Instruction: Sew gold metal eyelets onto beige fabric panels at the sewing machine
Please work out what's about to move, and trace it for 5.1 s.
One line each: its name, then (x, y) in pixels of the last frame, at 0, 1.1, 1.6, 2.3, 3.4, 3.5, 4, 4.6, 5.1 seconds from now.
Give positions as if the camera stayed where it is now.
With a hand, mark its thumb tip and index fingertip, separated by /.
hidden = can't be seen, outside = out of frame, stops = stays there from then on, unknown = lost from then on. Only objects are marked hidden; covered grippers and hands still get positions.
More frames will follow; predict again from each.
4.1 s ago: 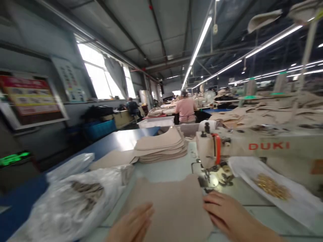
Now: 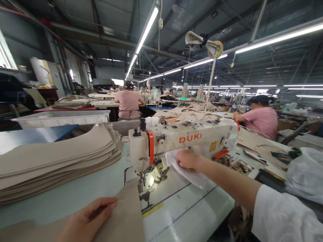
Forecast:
small beige fabric strip: (116, 201) hidden (118, 202) (122, 209) (124, 210) (123, 209) (120, 215) (120, 226) (122, 219)
gold metal eyelet ring: hidden hidden (173, 163) (129, 205) (130, 209) (128, 208) (127, 212) (122, 224) (120, 222)

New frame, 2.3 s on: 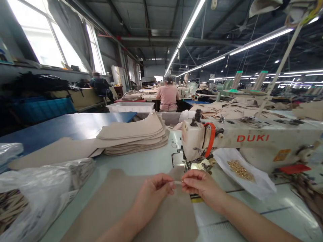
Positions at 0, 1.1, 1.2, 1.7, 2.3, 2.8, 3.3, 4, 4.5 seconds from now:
small beige fabric strip: (176, 183) (179, 184) (179, 184) (177, 187) (177, 196) (177, 191) (178, 190) (177, 189) (189, 185)
gold metal eyelet ring: (182, 182) (184, 186) (182, 184) (182, 188) (179, 195) (176, 193) (179, 192) (179, 189) (185, 185)
left hand: (174, 184)/(174, 186) (180, 184)/(175, 187) (179, 182)/(174, 186) (177, 179)/(176, 188) (180, 196)/(178, 197) (179, 195)/(174, 196) (181, 193)/(174, 189) (174, 191)/(176, 190) (177, 187)/(180, 173)
right hand: (184, 179)/(183, 180) (184, 182)/(181, 183) (185, 182)/(182, 182) (182, 186)/(183, 186) (179, 196)/(181, 193) (183, 194)/(185, 198) (182, 194)/(184, 197) (187, 194)/(185, 197) (193, 187)/(195, 188)

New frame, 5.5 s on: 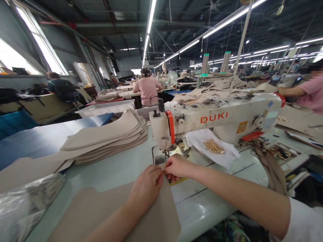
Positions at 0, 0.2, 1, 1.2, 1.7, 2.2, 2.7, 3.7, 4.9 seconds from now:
beige fabric panel: (119, 218) (121, 216) (123, 208) (124, 206) (125, 205) (125, 204) (125, 205) (133, 192) (136, 186)
left hand: (161, 175)/(164, 180) (160, 174)/(163, 179) (162, 173)/(165, 178) (163, 172)/(165, 177) (164, 172)/(166, 176) (163, 173)/(166, 176) (163, 172)/(166, 176) (167, 165)/(170, 166) (167, 162)/(171, 161)
right hand: (165, 173)/(165, 177) (174, 177)/(172, 180) (168, 194)/(167, 194) (167, 194)/(167, 194) (168, 194)/(167, 194) (168, 194)/(166, 193) (168, 187)/(166, 185) (173, 175)/(171, 174) (172, 171)/(170, 170)

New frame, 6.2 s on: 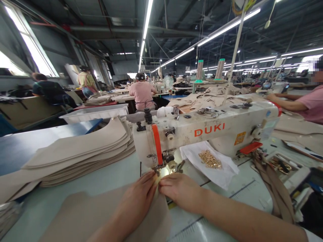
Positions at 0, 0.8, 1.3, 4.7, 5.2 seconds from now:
beige fabric panel: (111, 218) outside outside (84, 145) (84, 145)
left hand: (155, 184)/(160, 176) (142, 221)/(147, 192) outside unknown
right hand: (163, 197)/(163, 195) (153, 223)/(152, 220) (153, 221)/(147, 216) (159, 231)/(142, 240) outside/(147, 239)

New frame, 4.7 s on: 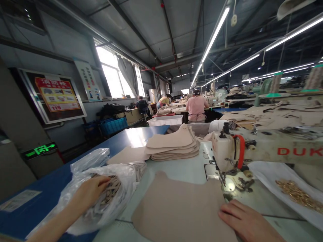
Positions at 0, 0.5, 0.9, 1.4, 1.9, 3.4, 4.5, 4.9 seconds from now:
beige fabric panel: (179, 210) (183, 202) (202, 192) (183, 188) stops
small beige fabric strip: hidden hidden hidden (214, 183) (216, 182) (219, 187) hidden hidden
right hand: (232, 219)/(218, 216) (228, 226)/(221, 219) (239, 223)/(229, 209) (282, 178)/(284, 185) (273, 176)/(272, 180) (227, 190)/(225, 188) (224, 191)/(218, 186) (223, 192)/(224, 188)

